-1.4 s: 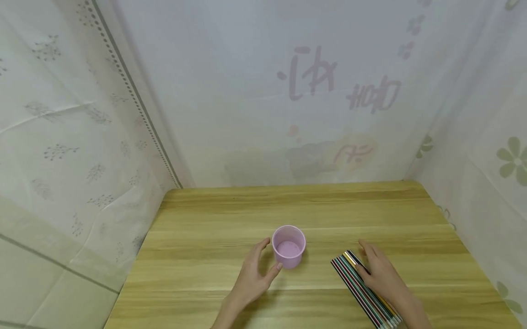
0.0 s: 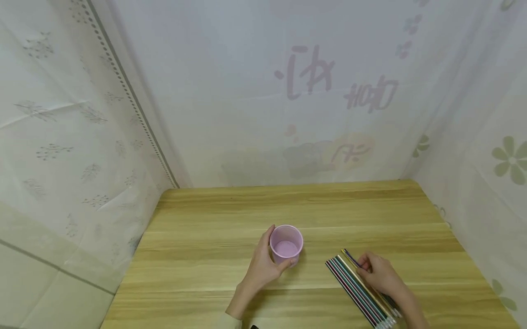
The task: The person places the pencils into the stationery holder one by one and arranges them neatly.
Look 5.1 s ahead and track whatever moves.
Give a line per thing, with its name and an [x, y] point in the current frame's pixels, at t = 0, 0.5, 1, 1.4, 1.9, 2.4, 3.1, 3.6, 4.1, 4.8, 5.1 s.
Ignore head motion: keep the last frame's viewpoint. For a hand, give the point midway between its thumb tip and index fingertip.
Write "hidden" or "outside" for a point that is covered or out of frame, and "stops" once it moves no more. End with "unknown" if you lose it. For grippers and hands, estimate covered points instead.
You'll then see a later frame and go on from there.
dark blue striped pencil: [372, 282] [367, 266] [352, 249] [339, 231] [324, 210] [303, 207] [288, 220] [285, 230] [283, 225] stops
right hand: [355, 272] [351, 253] [345, 236] [338, 221] [325, 202] [301, 198] [283, 210] [279, 221] [286, 221] [309, 222] [320, 230]

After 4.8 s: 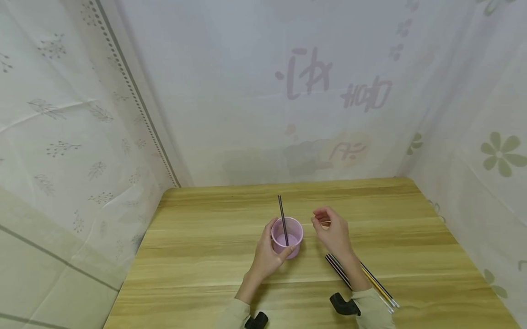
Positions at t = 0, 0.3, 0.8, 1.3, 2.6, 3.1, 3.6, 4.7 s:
dark blue striped pencil: [372, 276] [372, 276] hidden hidden [370, 270] [361, 255] [348, 241] [310, 197]
right hand: [309, 218] [319, 225] [335, 237] [346, 248] [352, 256] [347, 241] [339, 225] [311, 187]

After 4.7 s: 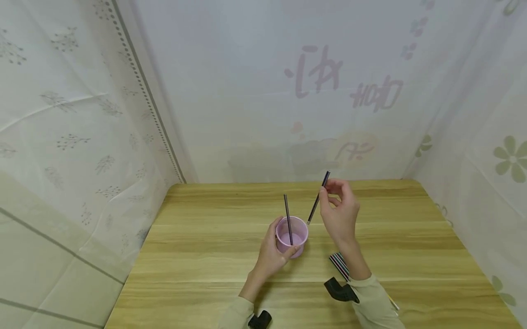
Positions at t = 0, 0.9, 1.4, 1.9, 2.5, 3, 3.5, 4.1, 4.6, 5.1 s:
dark blue striped pencil: [318, 197] [298, 208] [295, 218] [290, 220] stops
right hand: [319, 187] [295, 196] [289, 206] [292, 210] [316, 214] [329, 223] [338, 236] [344, 251] [351, 256] [348, 250]

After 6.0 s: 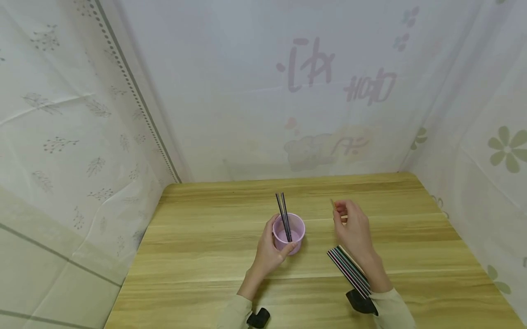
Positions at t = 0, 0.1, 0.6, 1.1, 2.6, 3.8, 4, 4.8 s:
yellow pencil: [340, 228] [336, 224] [322, 206] [303, 198] [289, 217] stops
right hand: [331, 211] [328, 207] [320, 196] [301, 186] [286, 206] [327, 224] [333, 229] [344, 253]

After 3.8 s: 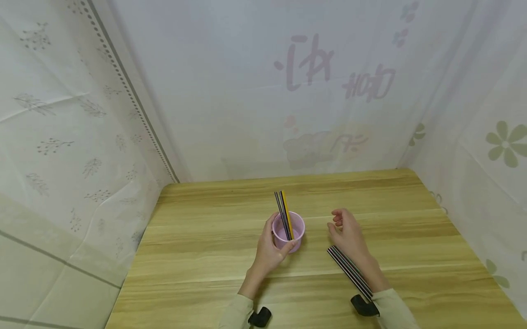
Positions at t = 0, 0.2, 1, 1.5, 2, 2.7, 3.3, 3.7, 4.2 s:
yellow pencil: [366, 273] [366, 273] [366, 273] [366, 273] [364, 264] [353, 246] [335, 221] [319, 204] [299, 199]
right hand: [327, 221] [333, 225] [344, 249] [345, 255] [344, 245] [337, 223] [327, 203] [316, 187] [296, 181]

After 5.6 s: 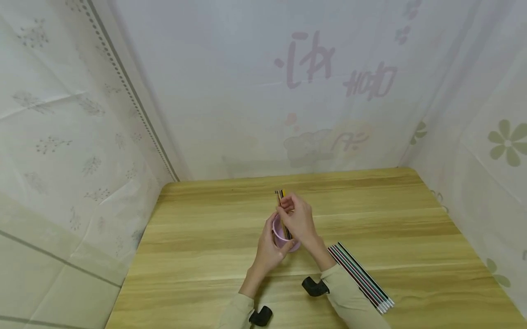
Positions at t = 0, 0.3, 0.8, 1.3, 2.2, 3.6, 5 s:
green striped pencil: [366, 272] [366, 272] [366, 272] [366, 272] [366, 272] [358, 260] [317, 204]
right hand: [274, 207] [281, 209] [302, 216] [318, 226] [336, 247] [339, 239] [314, 189]

